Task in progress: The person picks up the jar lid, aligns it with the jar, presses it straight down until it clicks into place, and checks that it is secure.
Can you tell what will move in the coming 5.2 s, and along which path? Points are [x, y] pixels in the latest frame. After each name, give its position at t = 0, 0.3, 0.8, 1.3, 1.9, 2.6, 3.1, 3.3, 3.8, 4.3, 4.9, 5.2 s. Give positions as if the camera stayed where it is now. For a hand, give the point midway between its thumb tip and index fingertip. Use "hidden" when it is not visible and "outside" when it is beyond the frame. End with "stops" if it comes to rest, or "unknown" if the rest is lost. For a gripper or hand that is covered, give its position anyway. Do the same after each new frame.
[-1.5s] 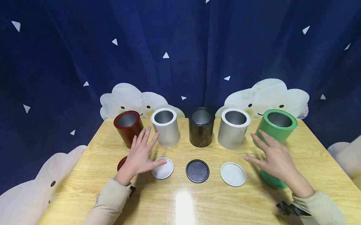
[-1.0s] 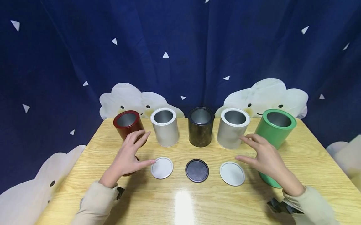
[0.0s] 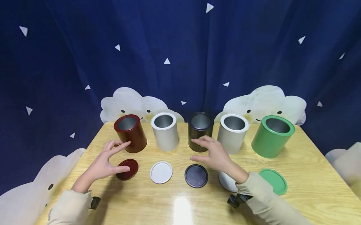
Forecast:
dark red jar lid: [127, 169] [127, 169] [127, 169] [127, 169] [127, 169] [129, 167] [129, 167] [129, 167] [129, 164] [128, 161] [127, 157] [126, 153]
left hand: [132, 155] [126, 157] [121, 159] [119, 163] [122, 167] [125, 170] [125, 170] [125, 169] [125, 167] [123, 163] [122, 160] [120, 155]
right hand: [192, 149] [175, 152] [158, 156] [145, 161] [139, 166] [136, 170] [135, 169] [135, 169] [135, 164] [135, 161] [134, 157] [134, 153]

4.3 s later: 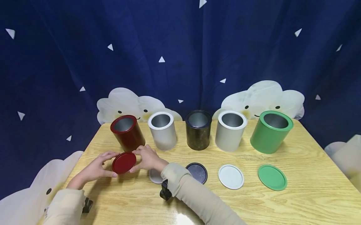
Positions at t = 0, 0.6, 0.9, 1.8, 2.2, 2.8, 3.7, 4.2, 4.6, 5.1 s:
dark red jar lid: [124, 163] [123, 159] [122, 155] [117, 139] [118, 131] [119, 124] [121, 124] stops
left hand: [121, 164] [119, 161] [117, 157] [111, 141] [112, 133] [114, 125] [116, 125] [118, 127] stops
right hand: [133, 162] [132, 158] [131, 154] [127, 137] [128, 131] [128, 124] stops

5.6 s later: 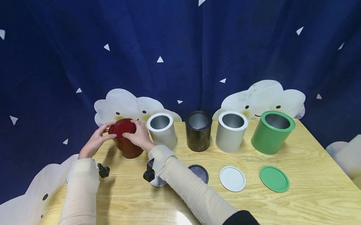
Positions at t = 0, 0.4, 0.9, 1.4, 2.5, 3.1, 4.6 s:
left hand: [118, 128] [119, 129] [119, 128] [119, 128] [118, 128] [114, 126] [118, 140]
right hand: [129, 127] [129, 127] [129, 126] [129, 126] [129, 127] [128, 128] [141, 137]

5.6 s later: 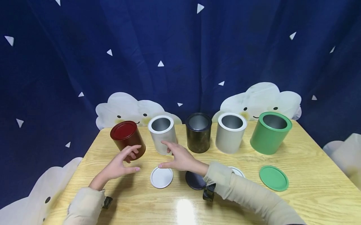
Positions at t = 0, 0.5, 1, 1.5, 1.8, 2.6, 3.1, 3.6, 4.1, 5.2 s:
white jar lid: [161, 177] [161, 177] [161, 177] [161, 177] [161, 177] [162, 177] [162, 177] [162, 175] [162, 172] [163, 167]
left hand: [142, 157] [150, 166] [153, 171] [153, 176] [154, 176] [157, 174] [157, 175] [158, 174] [158, 170] [159, 167]
right hand: [162, 153] [170, 163] [174, 174] [173, 176] [171, 176] [169, 176] [168, 176] [169, 176] [170, 171] [171, 166]

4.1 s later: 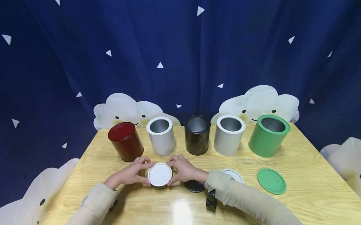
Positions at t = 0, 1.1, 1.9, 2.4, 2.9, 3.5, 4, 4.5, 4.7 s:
white jar lid: [160, 174] [161, 170] [162, 165] [161, 162] [161, 157] [161, 149] [161, 144] [161, 138] [160, 135]
left hand: [156, 172] [157, 169] [156, 164] [157, 162] [155, 157] [153, 150] [154, 146] [154, 140] [154, 137]
right hand: [168, 173] [169, 168] [170, 164] [169, 161] [169, 157] [169, 149] [168, 144] [169, 138] [169, 135]

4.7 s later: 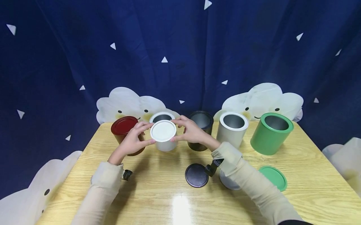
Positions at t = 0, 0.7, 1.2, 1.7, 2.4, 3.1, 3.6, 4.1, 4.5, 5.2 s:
white jar lid: [163, 131] [162, 121] [160, 118] [160, 116] [162, 118] stops
left hand: [157, 133] [155, 123] [155, 119] [154, 117] [157, 120] [157, 121] [157, 121] [158, 122] stops
right hand: [172, 131] [169, 121] [168, 118] [167, 116] [170, 117] stops

